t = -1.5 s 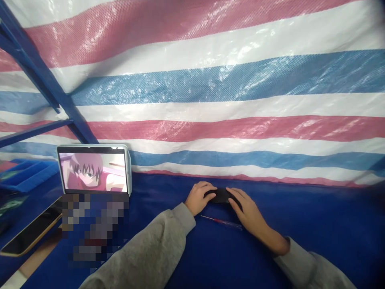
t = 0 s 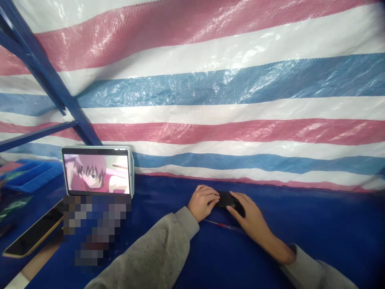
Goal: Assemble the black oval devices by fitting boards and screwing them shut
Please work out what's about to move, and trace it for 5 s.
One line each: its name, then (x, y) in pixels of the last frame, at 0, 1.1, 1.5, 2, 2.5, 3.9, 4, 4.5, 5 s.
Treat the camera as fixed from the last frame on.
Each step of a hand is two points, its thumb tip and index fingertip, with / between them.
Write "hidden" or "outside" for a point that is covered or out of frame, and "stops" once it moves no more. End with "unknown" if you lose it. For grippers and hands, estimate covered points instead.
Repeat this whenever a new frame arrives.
small red and clear screwdriver: (225, 226) (225, 226) (225, 226) (225, 226) (239, 193) stops
left hand: (220, 199)/(223, 201) (225, 211)/(227, 197) (220, 198)/(222, 186) (224, 206)/(225, 192) (225, 207)/(227, 193) unknown
right hand: (230, 206)/(230, 194) (231, 206)/(230, 193) (234, 203)/(233, 191) (233, 220)/(235, 220) (243, 187)/(241, 189) (242, 180)/(240, 187) (245, 183)/(235, 185) (245, 188)/(233, 183) (244, 183)/(231, 176)

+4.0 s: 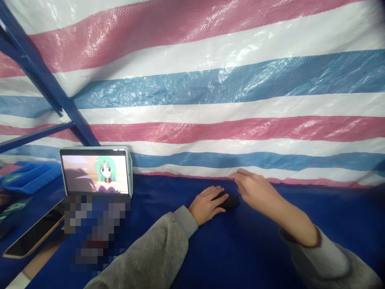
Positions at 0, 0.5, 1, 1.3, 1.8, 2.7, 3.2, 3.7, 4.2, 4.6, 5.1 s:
left hand: (227, 212)/(229, 196) (227, 212)/(229, 196) (222, 207)/(230, 195) (223, 206)/(230, 199) (220, 205)/(232, 200) stops
right hand: (242, 181)/(233, 183) (242, 185)/(231, 181) (241, 181)/(229, 175) (244, 180)/(231, 172) (244, 183)/(229, 173) (245, 182)/(234, 172) (246, 188)/(227, 177) (245, 186)/(230, 177) (246, 183)/(233, 175) (246, 182)/(234, 177) (242, 183)/(231, 180)

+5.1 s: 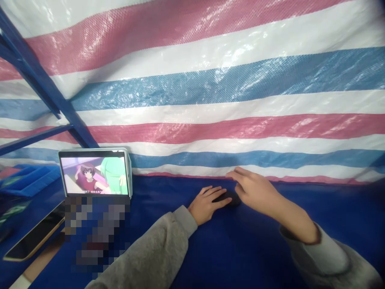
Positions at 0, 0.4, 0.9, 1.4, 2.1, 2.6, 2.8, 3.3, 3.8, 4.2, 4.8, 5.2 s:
right hand: (240, 182)/(230, 179) (243, 183)/(232, 180) (246, 180)/(235, 176) (245, 181)/(232, 172) (239, 177)/(231, 170) (243, 178)/(234, 171) (239, 183)/(226, 178) (235, 181)/(224, 177) (244, 178)/(233, 172) (246, 178)/(236, 171) (238, 179)/(230, 173) (241, 178)/(231, 171)

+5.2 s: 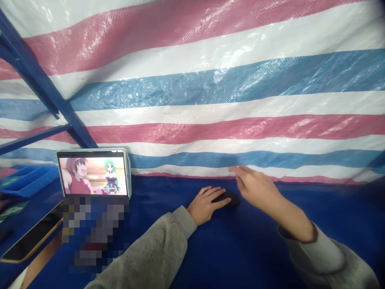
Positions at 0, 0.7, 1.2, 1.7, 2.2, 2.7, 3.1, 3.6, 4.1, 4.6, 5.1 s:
small red and clear screwdriver: (236, 185) (236, 183) (238, 183) (238, 186) (236, 186) (236, 186) (236, 186) (236, 185) (236, 184) (232, 211) (222, 224)
black mouse top shell: (228, 203) (228, 204) (228, 203) (228, 203) (228, 203) (228, 203) (229, 204) (228, 203) (228, 203) (223, 202) (220, 198)
left hand: (217, 204)/(231, 200) (216, 204)/(231, 200) (217, 205)/(231, 200) (217, 205)/(231, 200) (217, 205)/(231, 200) (218, 204)/(231, 200) (217, 205)/(231, 200) (217, 205)/(231, 200) (217, 205)/(231, 200) (217, 205)/(227, 194) (219, 199)/(221, 190)
right hand: (240, 179)/(230, 171) (238, 178)/(228, 173) (238, 178)/(229, 175) (238, 177)/(230, 175) (238, 177)/(230, 173) (238, 178)/(230, 173) (241, 181)/(228, 171) (238, 179)/(227, 173) (239, 178)/(229, 171) (240, 207)/(225, 201) (234, 218)/(226, 216)

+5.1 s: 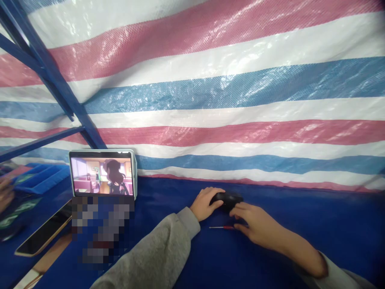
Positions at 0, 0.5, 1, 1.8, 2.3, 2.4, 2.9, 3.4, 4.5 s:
black mouse top shell: (226, 201) (227, 205) (228, 204) (225, 193) (227, 193) (227, 193) (227, 188) stops
black mouse base: (227, 198) (225, 210) (226, 212) (226, 214) (230, 216) (230, 216) (229, 211) stops
green and brown circuit board: hidden hidden hidden (224, 210) (226, 211) (226, 210) (227, 197) (231, 195) (231, 196)
left hand: (224, 202)/(225, 193) (221, 201)/(223, 197) (226, 218)/(225, 195) (213, 193)/(215, 182) (223, 211)/(227, 204) (224, 210)/(227, 204) (223, 199)/(227, 193) (223, 199)/(227, 187) (224, 202)/(226, 189)
right hand: (239, 222)/(231, 219) (230, 210)/(227, 197) (230, 213)/(226, 197) (239, 198)/(234, 188) (237, 200)/(232, 193) (237, 200)/(233, 193) (235, 205)/(233, 192) (237, 202)/(236, 191) (238, 204)/(237, 191)

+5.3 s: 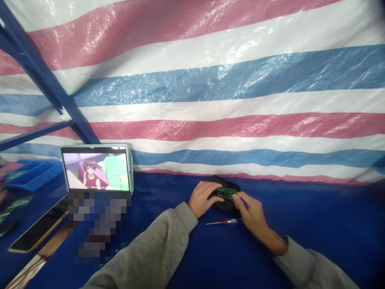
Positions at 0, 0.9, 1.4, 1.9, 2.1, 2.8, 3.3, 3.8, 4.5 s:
green and brown circuit board: (227, 193) (225, 192) (226, 192) (228, 196) (227, 197) (225, 201) stops
left hand: (225, 200)/(223, 187) (222, 198)/(222, 185) (222, 198)/(223, 183) (224, 202)/(226, 190) (221, 201)/(223, 191) (222, 203)/(220, 197) stops
right hand: (236, 197)/(235, 206) (232, 199)/(231, 185) (234, 200)/(232, 188) (236, 197)/(237, 210) (240, 195)/(238, 207) (241, 195)/(234, 201) (240, 195)/(234, 202) (240, 196)/(234, 202) (234, 195)/(231, 188)

